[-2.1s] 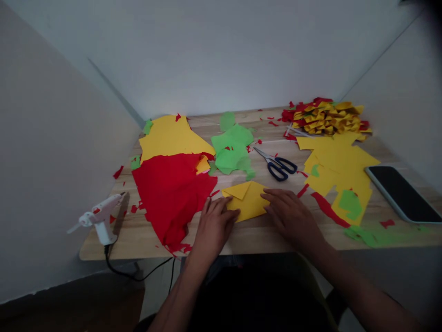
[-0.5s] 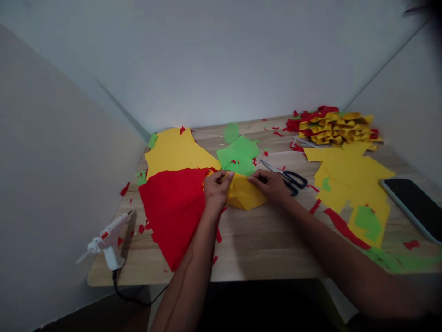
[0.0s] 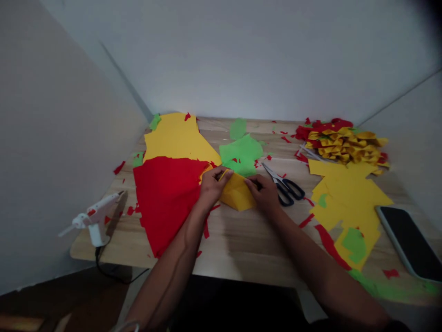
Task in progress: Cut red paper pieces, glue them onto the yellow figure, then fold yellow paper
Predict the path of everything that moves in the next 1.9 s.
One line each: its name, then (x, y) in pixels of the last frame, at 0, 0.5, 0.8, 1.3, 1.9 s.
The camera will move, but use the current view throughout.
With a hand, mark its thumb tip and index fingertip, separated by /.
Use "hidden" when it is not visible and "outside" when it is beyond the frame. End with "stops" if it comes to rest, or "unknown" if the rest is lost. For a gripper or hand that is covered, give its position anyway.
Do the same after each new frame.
folded yellow paper: (238, 192) (239, 192) (241, 191) (247, 199) (245, 208)
left hand: (233, 171)/(231, 176) (233, 173)/(232, 174) (233, 174)/(232, 174) (244, 179)/(242, 178) (243, 181)/(244, 180)

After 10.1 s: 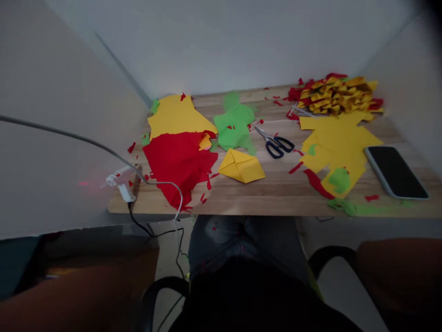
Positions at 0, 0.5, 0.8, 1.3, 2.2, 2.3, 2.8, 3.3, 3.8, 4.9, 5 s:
folded yellow paper: (241, 167) (241, 167) (239, 172) (246, 187) (245, 189) (242, 187) (239, 185) stops

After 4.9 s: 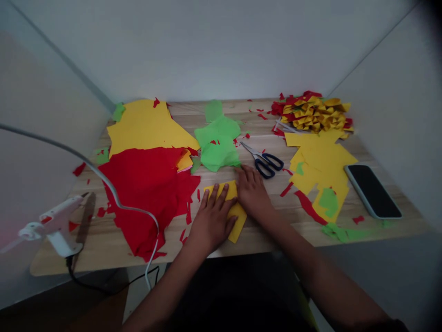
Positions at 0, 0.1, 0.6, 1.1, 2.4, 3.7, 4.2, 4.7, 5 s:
left hand: (237, 216)/(237, 198) (237, 215)/(236, 199) (234, 214)/(231, 191) (236, 216)/(239, 201) (233, 214)/(239, 204) (240, 206)/(242, 205) (253, 208)/(259, 207) (247, 201)/(252, 204) (242, 202)/(246, 207)
right hand: (240, 183)/(237, 171) (242, 190)/(238, 176) (241, 185)/(236, 173) (243, 196)/(236, 182) (244, 205)/(242, 190) (266, 191)/(259, 191) (274, 207)/(263, 203) (268, 207)/(255, 201) (263, 207)/(251, 204)

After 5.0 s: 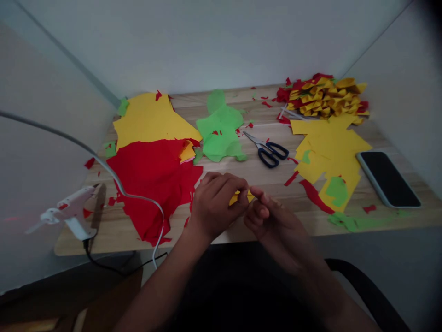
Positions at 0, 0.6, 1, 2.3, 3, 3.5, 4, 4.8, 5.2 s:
left hand: (241, 188)/(245, 193) (228, 184)/(224, 188) (234, 193)/(232, 186) stops
right hand: (262, 192)/(250, 190) (247, 176)/(252, 189) (233, 170)/(236, 166) (238, 176)/(236, 170) (240, 176)/(238, 169) (234, 171)/(233, 164) (248, 183)/(240, 171) (241, 178)/(233, 164) (250, 187)/(240, 173)

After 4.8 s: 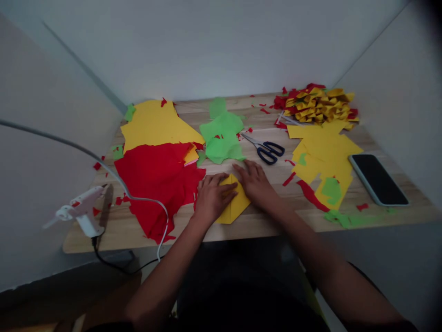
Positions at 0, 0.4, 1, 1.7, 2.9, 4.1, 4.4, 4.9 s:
folded yellow paper: (230, 199) (231, 199) (230, 199) (222, 191) stops
left hand: (234, 192)/(236, 185) (233, 192)/(235, 185) (234, 192)/(235, 185) (241, 200)/(245, 199) (234, 197)/(239, 190) (233, 198)/(236, 195) (233, 198)/(236, 195) (233, 198)/(239, 192)
right hand: (241, 179)/(234, 166) (250, 187)/(240, 174) (236, 173)/(232, 161) (247, 166)/(249, 175) (246, 188)/(243, 180) (230, 174)/(226, 163) (234, 178)/(229, 165) (230, 173)/(225, 158)

